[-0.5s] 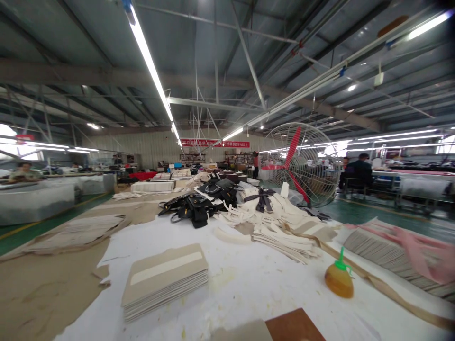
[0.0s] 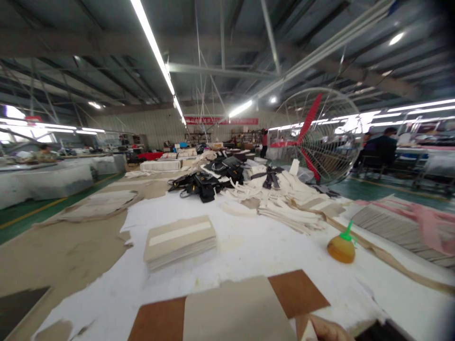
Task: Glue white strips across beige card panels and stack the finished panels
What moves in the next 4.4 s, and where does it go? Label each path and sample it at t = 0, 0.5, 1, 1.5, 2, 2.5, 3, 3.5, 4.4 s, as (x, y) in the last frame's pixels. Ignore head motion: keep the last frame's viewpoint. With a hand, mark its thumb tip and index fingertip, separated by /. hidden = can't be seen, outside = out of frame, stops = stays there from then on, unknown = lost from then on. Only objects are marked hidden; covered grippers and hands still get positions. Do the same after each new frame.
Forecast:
white strip: hidden outside (235, 316) (235, 318) (234, 317) (236, 317) (241, 321) stops

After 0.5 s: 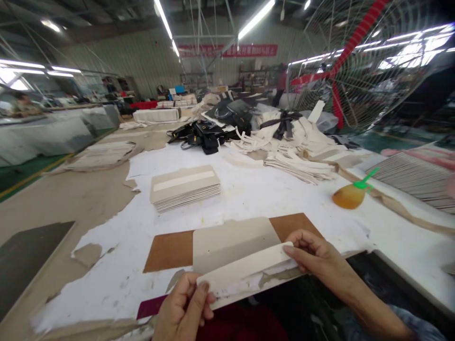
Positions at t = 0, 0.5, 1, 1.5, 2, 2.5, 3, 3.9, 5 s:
white strip: (245, 266) (235, 246) stops
left hand: (206, 276)/(208, 295) (201, 255)/(200, 264) (202, 255)/(199, 258) (201, 255)/(197, 258) (201, 259)/(203, 262) (198, 258)/(202, 262) (199, 257)/(202, 257) (198, 257)/(202, 250) (218, 274)/(217, 254)
right hand: (284, 246)/(287, 252) (269, 234)/(272, 233) (269, 235)/(274, 234) (268, 235)/(273, 237) (270, 237)/(274, 244) (270, 240)/(276, 245) (270, 241)/(275, 246) (269, 240)/(275, 246) (291, 257)/(265, 243)

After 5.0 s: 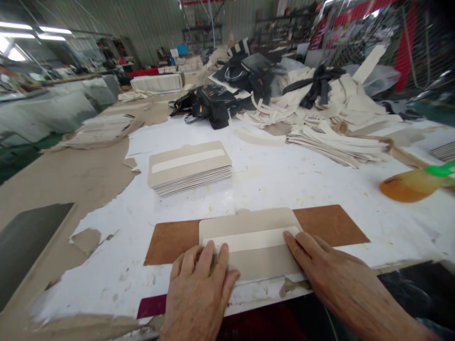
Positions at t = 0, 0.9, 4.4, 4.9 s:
beige card panel: (250, 242) (251, 258) (177, 164) (177, 164)
white strip: (250, 240) (251, 259) (177, 163) (177, 163)
beige card panel with dark back: (30, 244) (30, 244) outside outside
left hand: (227, 268)/(226, 246) (192, 266)/(184, 238) outside outside
right hand: (319, 256)/(284, 237) (290, 236)/(287, 226) unknown

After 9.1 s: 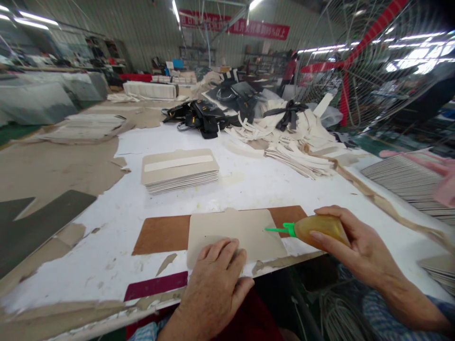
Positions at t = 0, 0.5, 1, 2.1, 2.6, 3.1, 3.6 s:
glue bottle with green nozzle: (318, 231) (316, 227) (309, 223) (268, 222) (248, 225) (235, 226) (243, 227)
right hand: (310, 230)/(314, 217) (306, 225)/(308, 215) (301, 221)/(302, 212) (263, 216)/(265, 209) (247, 219)/(251, 211) (236, 224)/(237, 213) (242, 226)/(246, 214)

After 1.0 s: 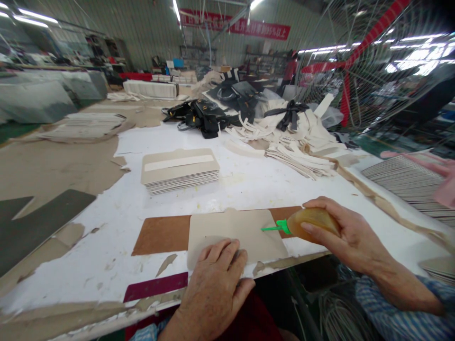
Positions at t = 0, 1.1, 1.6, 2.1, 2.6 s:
glue bottle with green nozzle: (311, 224) (270, 223) (249, 226) (236, 227) (244, 228)
left hand: (252, 278)/(247, 257) (258, 285)/(248, 257) stops
right hand: (302, 222)/(303, 213) (264, 216)/(266, 210) (248, 219)/(252, 212) (237, 224)/(238, 213) (243, 226)/(247, 215)

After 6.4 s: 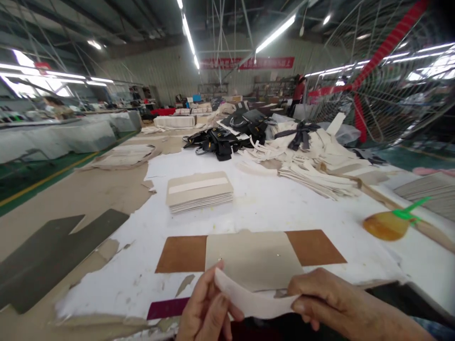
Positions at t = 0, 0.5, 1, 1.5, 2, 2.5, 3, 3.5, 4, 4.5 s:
white strip: (255, 304) (253, 263) (248, 258) (248, 257) (248, 257) (248, 257) (250, 257) (253, 261) stops
left hand: (213, 291)/(215, 263) (215, 266)/(211, 277) (213, 261)/(209, 259) (214, 264)/(207, 258) (215, 263)/(209, 257) (214, 264)/(208, 258) (214, 268)/(214, 267) (210, 263)/(214, 267) (210, 259)/(214, 259) (210, 261)/(213, 261)
right hand: (289, 301)/(305, 324) (295, 257)/(295, 258) (289, 252)/(290, 254) (290, 253)/(288, 254) (290, 253)/(289, 254) (291, 255)/(289, 255) (290, 255)/(285, 261) (289, 258)/(287, 262) stops

